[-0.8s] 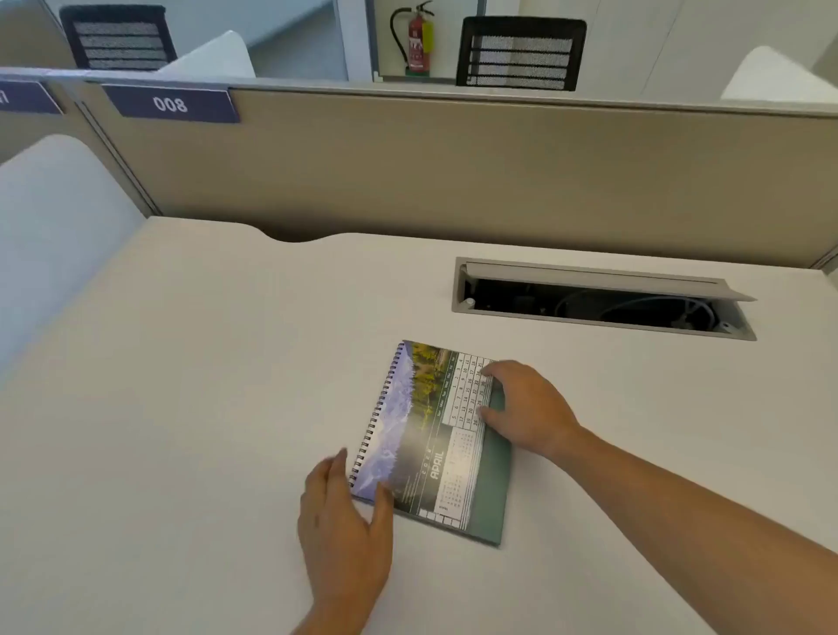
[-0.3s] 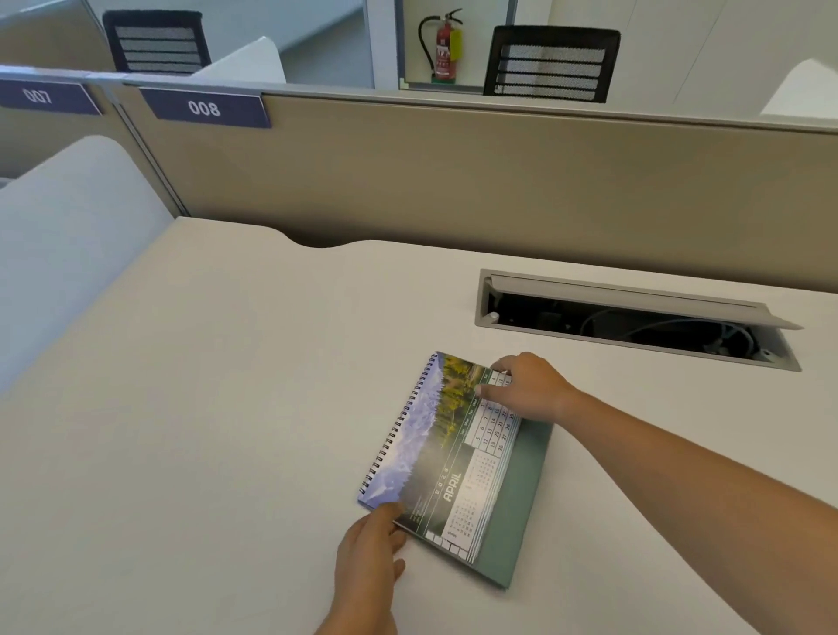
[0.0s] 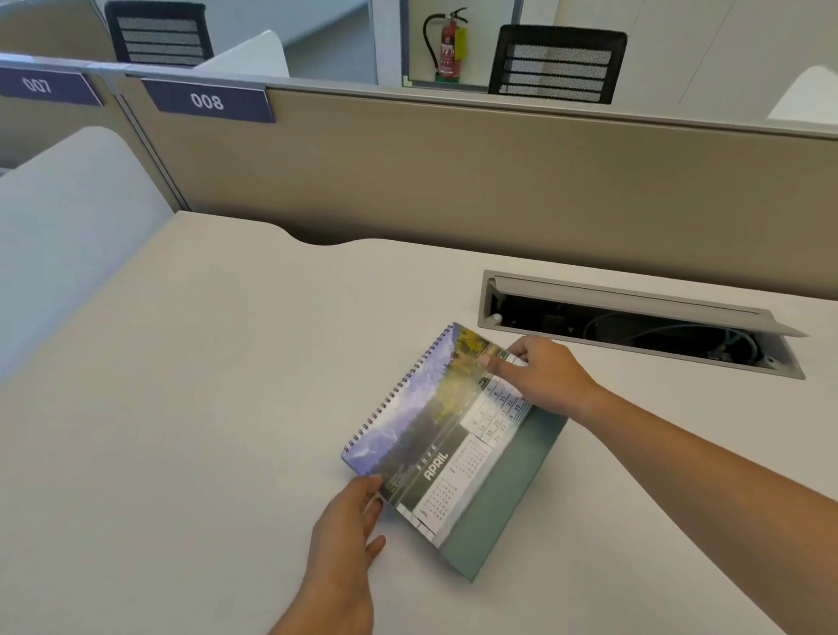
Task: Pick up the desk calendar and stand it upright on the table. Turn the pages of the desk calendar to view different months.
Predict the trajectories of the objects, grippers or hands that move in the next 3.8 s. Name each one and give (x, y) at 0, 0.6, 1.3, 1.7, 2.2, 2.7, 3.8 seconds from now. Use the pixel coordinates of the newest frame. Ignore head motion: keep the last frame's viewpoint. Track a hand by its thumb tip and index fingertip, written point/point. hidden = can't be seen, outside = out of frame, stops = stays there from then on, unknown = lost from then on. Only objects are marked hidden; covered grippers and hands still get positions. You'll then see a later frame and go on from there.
spiral-bound desk calendar: (454, 445) (402, 293) (404, 293) (404, 297) (405, 301) (394, 299) (402, 308)
left hand: (374, 478)/(386, 473) (332, 301)/(326, 301) (327, 324)/(326, 319) (328, 335)/(338, 332) (298, 339)/(337, 343) (363, 338)/(317, 307) (334, 320)/(352, 325)
right hand: (480, 355)/(506, 363) (487, 246)/(455, 275) (486, 270)/(469, 278) (484, 292)/(479, 306) (565, 224)/(508, 266) (470, 152)/(455, 173) (427, 242)/(448, 191)

